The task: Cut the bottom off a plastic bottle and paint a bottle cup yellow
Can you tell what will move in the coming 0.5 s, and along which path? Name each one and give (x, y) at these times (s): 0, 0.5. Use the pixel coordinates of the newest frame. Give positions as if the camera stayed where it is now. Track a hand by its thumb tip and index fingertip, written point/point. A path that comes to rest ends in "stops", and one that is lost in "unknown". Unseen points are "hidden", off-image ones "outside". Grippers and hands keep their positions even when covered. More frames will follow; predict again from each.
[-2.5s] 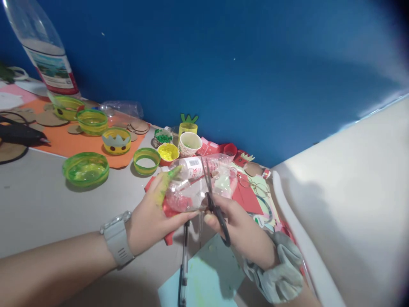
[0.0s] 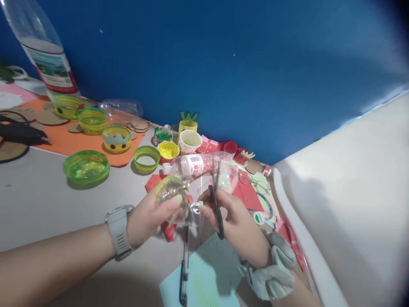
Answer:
black-handled scissors: (215, 191) (201, 200)
right hand: (201, 208)/(205, 210) (191, 219)/(205, 221)

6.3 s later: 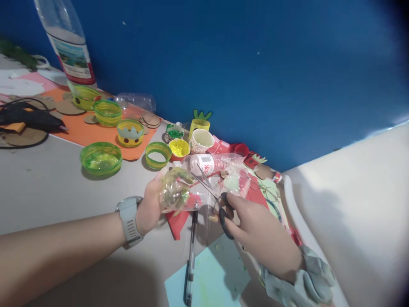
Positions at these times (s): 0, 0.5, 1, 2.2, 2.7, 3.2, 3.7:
clear plastic bottle bottom section: hidden (180, 193) (180, 191) (179, 186) (185, 197) (183, 193) (183, 185)

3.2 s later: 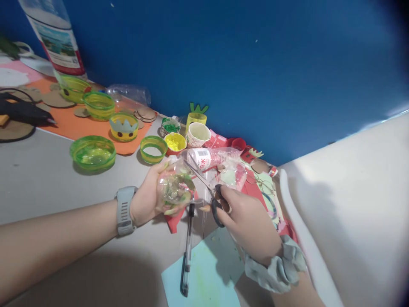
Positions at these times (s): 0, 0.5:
left hand: (175, 158)/(184, 187) (169, 149)/(189, 181)

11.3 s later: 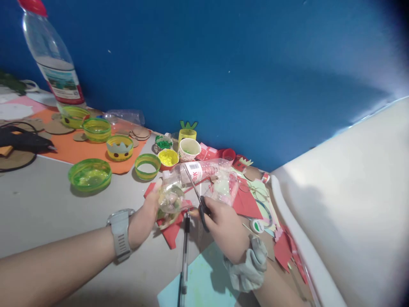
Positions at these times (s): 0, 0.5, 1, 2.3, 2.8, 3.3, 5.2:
clear plastic bottle bottom section: hidden hidden (177, 198) (170, 193) (172, 194) (174, 195) hidden
right hand: (200, 212)/(208, 218) (187, 216)/(199, 221) (188, 217)/(203, 223) (184, 218)/(192, 226) (189, 209)/(204, 223) (187, 219)/(189, 223) (191, 216)/(190, 222)

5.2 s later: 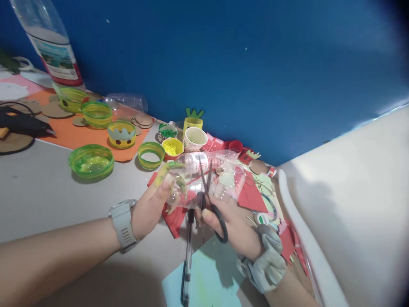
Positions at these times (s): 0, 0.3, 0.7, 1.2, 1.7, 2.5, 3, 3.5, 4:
clear plastic bottle bottom section: hidden (188, 194) (197, 203) (191, 198) (181, 187) (178, 190) (179, 192) (179, 194) (182, 200)
black-handled scissors: (206, 193) (221, 190) (234, 190) (231, 187) (219, 184) (203, 198) (198, 199) (209, 195) (208, 200)
right hand: (198, 207)/(196, 213) (195, 218)/(198, 188) (201, 223)/(203, 185) (197, 207)/(201, 193) (205, 201)/(205, 214) (200, 216)/(208, 228) (188, 214)/(200, 227) (222, 219)/(212, 229) (204, 227)/(210, 228)

